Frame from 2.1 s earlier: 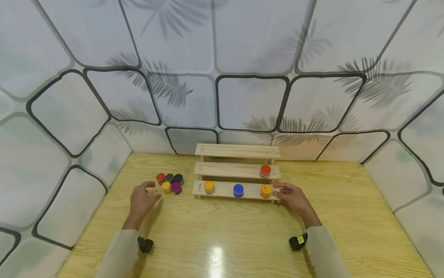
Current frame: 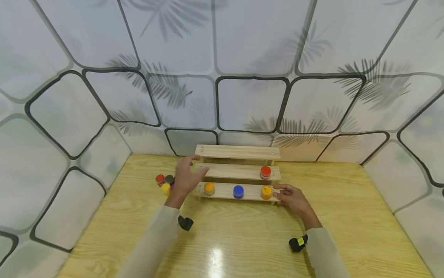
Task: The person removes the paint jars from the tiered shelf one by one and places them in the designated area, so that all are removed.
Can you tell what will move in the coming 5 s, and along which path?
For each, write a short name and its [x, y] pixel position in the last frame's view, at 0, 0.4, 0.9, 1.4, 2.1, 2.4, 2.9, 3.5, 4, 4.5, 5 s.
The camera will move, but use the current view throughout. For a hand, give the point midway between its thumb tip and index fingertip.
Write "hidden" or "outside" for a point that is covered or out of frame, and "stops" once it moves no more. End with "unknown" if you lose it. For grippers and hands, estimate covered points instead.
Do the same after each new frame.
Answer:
red-lidded paint jar: [266, 171] [266, 171] [266, 171] [266, 171] [266, 171] [266, 171] [266, 171] [265, 171] [260, 171] [251, 169] [241, 166]
left hand: [205, 163] [212, 161] [226, 161] [242, 163] [259, 170] [263, 172] [267, 173] [265, 172] [261, 173] [252, 170] [242, 168]

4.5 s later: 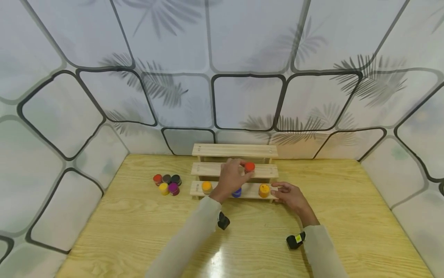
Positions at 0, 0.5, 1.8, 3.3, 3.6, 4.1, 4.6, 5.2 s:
red-lidded paint jar: [249, 168] [238, 165] [206, 163] [165, 171] [157, 176] [149, 182] [150, 185] [153, 186]
left hand: [250, 168] [239, 167] [208, 164] [165, 172] [158, 177] [150, 183] [151, 186] [153, 188]

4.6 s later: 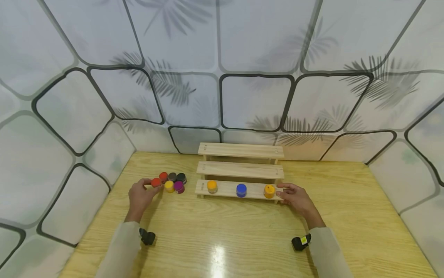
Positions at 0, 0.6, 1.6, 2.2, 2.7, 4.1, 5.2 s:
left hand: [157, 184] [158, 186] [159, 184] [163, 178] [180, 175] [211, 185] [213, 187]

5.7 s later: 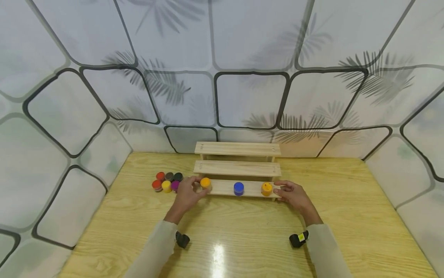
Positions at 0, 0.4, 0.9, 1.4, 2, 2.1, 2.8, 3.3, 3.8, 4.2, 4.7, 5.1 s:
orange-yellow-lidded paint jar: [205, 184] [201, 183] [192, 184] [183, 185] [175, 189] [175, 190] [174, 195] stops
left hand: [207, 185] [203, 186] [193, 185] [185, 188] [177, 192] [176, 192] [175, 197] [174, 198] [173, 198] [172, 195] [173, 193] [176, 188]

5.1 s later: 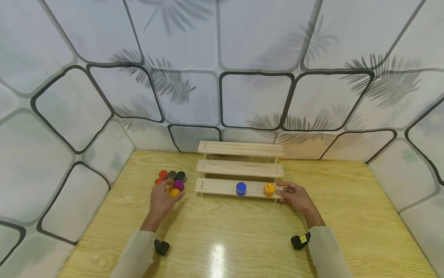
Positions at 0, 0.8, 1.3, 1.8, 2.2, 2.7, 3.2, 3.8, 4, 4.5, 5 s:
blue-lidded paint jar: [241, 188] [241, 188] [241, 188] [241, 188] [241, 188] [241, 188] [241, 188] [241, 188] [241, 188] [237, 186] [229, 183]
left hand: [179, 187] [196, 176] [206, 175] [215, 175] [224, 177] [234, 182] [240, 188] [242, 189] [241, 189] [238, 188] [230, 184]

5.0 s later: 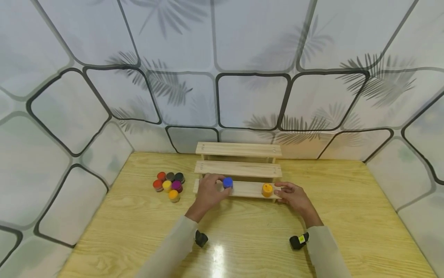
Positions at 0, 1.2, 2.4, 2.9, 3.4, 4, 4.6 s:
blue-lidded paint jar: [228, 184] [189, 179] [162, 185] [161, 189] [161, 192] stops
left hand: [228, 185] [189, 179] [163, 186] [162, 190] [162, 194] stops

